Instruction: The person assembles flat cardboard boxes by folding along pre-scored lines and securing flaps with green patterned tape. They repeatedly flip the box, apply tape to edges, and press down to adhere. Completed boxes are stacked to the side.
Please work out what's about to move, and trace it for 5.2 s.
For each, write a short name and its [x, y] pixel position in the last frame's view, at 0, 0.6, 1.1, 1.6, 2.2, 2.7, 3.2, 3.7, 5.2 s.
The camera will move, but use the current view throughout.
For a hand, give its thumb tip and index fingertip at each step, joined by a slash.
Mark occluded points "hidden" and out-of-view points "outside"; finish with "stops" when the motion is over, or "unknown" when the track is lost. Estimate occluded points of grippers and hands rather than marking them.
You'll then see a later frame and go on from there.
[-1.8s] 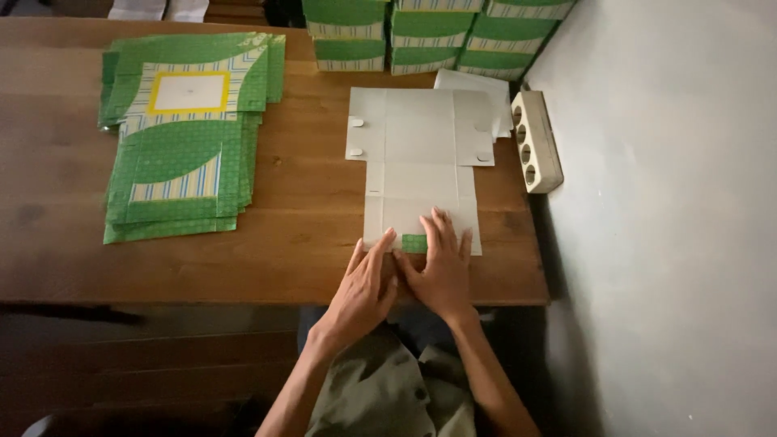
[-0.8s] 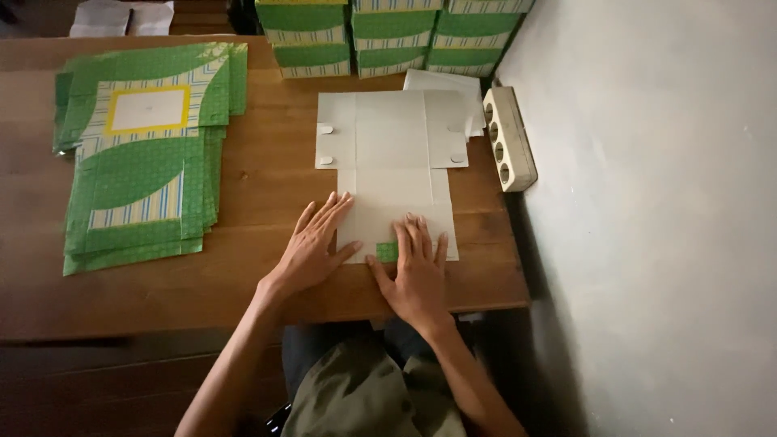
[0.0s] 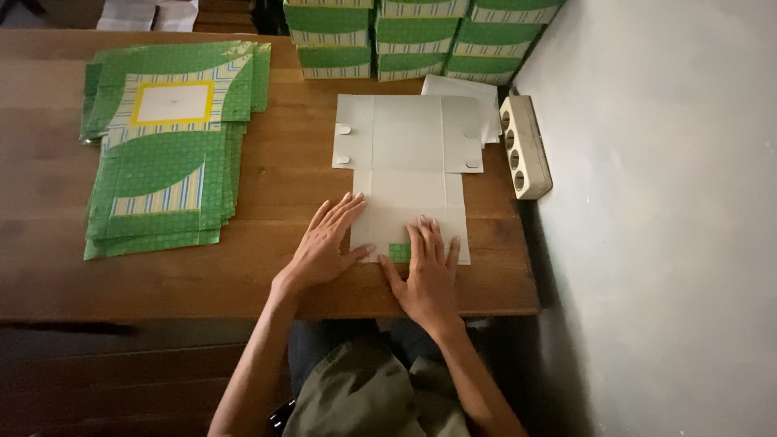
flat green patterned cardboard box blank: [408, 174] [409, 174] [410, 173] [409, 174] [412, 174] [416, 177] [420, 189] [426, 191] [402, 194]
left hand: [371, 256]/[366, 206] [371, 262]/[367, 207] [376, 270]/[368, 208] [372, 247]/[367, 206] [381, 279]/[368, 212] [367, 279]/[369, 266] [382, 274]/[393, 271] [392, 307]/[381, 307] [431, 278]/[434, 233]
right hand: [378, 257]/[406, 226] [379, 258]/[407, 226] [385, 256]/[409, 227] [384, 256]/[407, 226] [423, 257]/[441, 226] [472, 273]/[468, 270] [460, 265]/[457, 274] [495, 300]/[479, 302] [435, 274]/[437, 264]

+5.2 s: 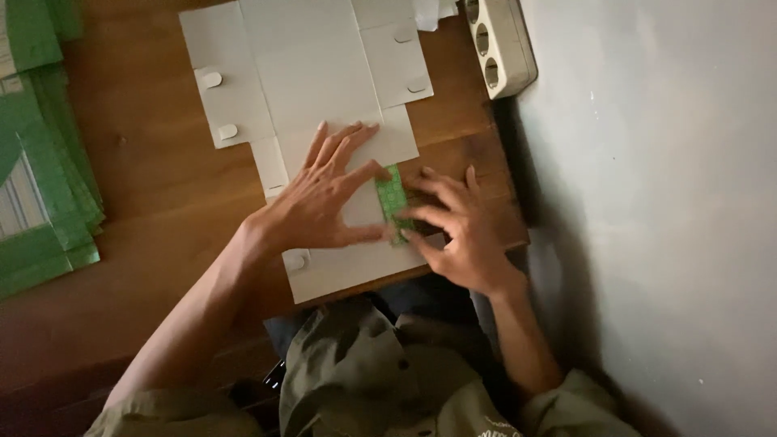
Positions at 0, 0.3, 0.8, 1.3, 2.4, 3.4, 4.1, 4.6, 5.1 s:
left hand: [395, 242]/[389, 180] [401, 232]/[386, 179] [404, 235]/[387, 177] [402, 235]/[386, 177] [397, 228]/[386, 211] stops
right hand: [400, 234]/[400, 222] [411, 221]/[418, 187] [399, 193]/[425, 144] [397, 203]/[421, 138] [405, 201]/[420, 135] [404, 243]/[410, 138] [392, 183]/[418, 142] [396, 185]/[415, 142] [401, 235]/[412, 140]

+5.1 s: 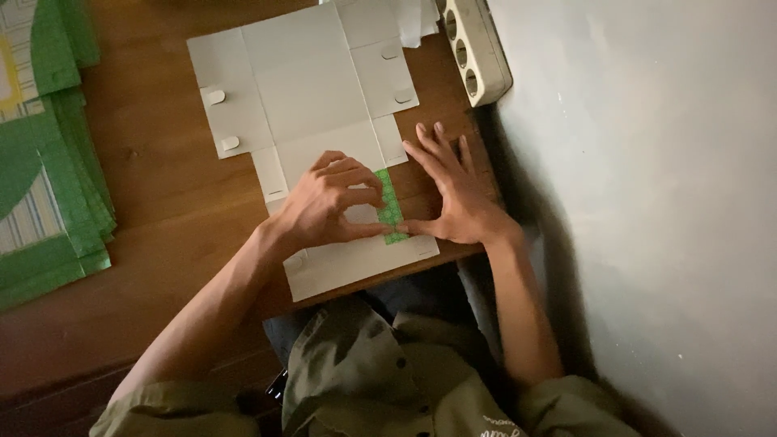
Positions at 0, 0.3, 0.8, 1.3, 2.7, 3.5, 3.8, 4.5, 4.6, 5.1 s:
left hand: [391, 229]/[378, 210] [390, 227]/[379, 209] [390, 226]/[378, 207] [344, 235]/[346, 221] [331, 285]/[271, 257] [347, 286]/[311, 263] [359, 291]/[326, 264] [346, 292]/[306, 237] [334, 278]/[315, 232] [297, 206]/[288, 187]
right hand: [394, 233]/[401, 143] [391, 212]/[404, 143] [385, 181]/[402, 139] [385, 231]/[351, 184] [380, 228]/[348, 193] [380, 228]/[350, 192] [379, 232]/[351, 194] [360, 231]/[343, 194] [345, 247]/[329, 207] [331, 266]/[323, 226]

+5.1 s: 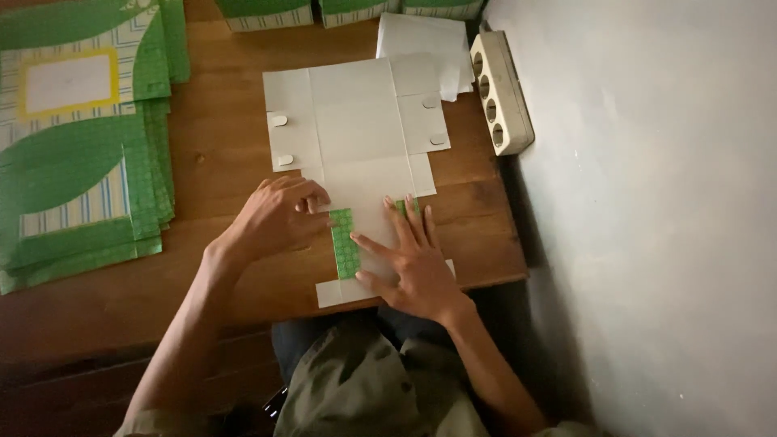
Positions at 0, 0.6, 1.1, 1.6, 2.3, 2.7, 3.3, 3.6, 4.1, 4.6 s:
left hand: [331, 221]/[325, 203] [338, 264]/[329, 197] [342, 266]/[325, 184] [332, 244]/[318, 180] [346, 296]/[324, 184] [345, 268]/[321, 181] [337, 233]/[320, 180] [342, 269]/[322, 185] [348, 281]/[325, 183] [330, 220]/[319, 178]

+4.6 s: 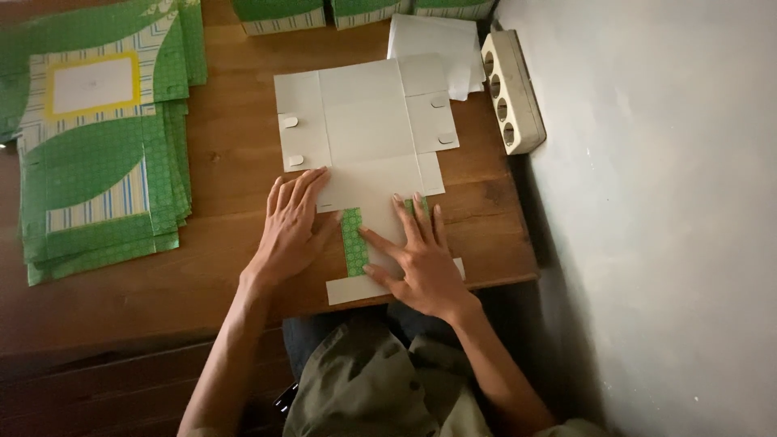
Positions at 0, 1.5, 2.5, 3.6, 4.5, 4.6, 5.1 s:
flat green patterned cardboard box blank: [375, 171] [376, 187] [366, 251] [365, 236] [361, 243] stops
left hand: [340, 218]/[330, 178] [338, 262]/[344, 233] [293, 207]/[259, 168] [387, 206]/[384, 157] [385, 194]/[375, 164] stops
right hand: [363, 270]/[358, 233] [454, 246]/[421, 232] [421, 174]/[426, 172] [398, 148]/[401, 143] [386, 172]/[386, 133] [385, 183]/[385, 132] [388, 218]/[380, 135]

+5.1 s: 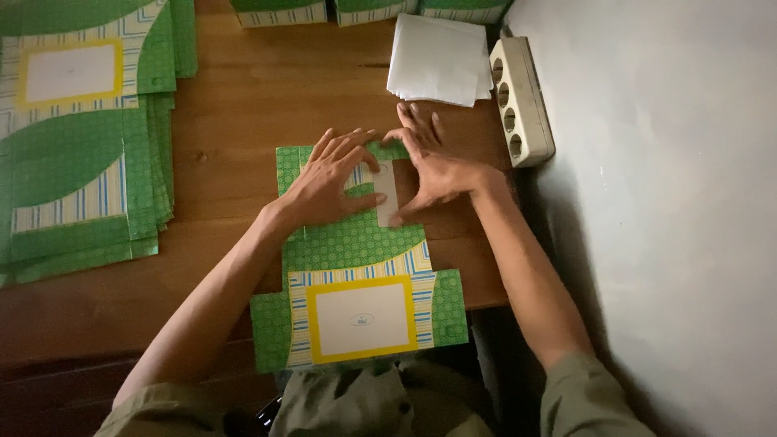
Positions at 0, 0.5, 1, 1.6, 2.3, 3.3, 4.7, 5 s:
left hand: [384, 203]/[376, 169] [386, 203]/[375, 170] [380, 208]/[377, 166] [381, 208]/[377, 158] [379, 209]/[376, 166] [377, 205]/[372, 148] [293, 171]/[274, 132] [283, 147]/[281, 124]
right hand: [387, 230]/[382, 141] [386, 215]/[384, 142] [381, 184]/[385, 140] [381, 175]/[380, 133] [388, 230]/[375, 125] [384, 186]/[381, 134] [359, 165]/[365, 132] [359, 167]/[375, 161]

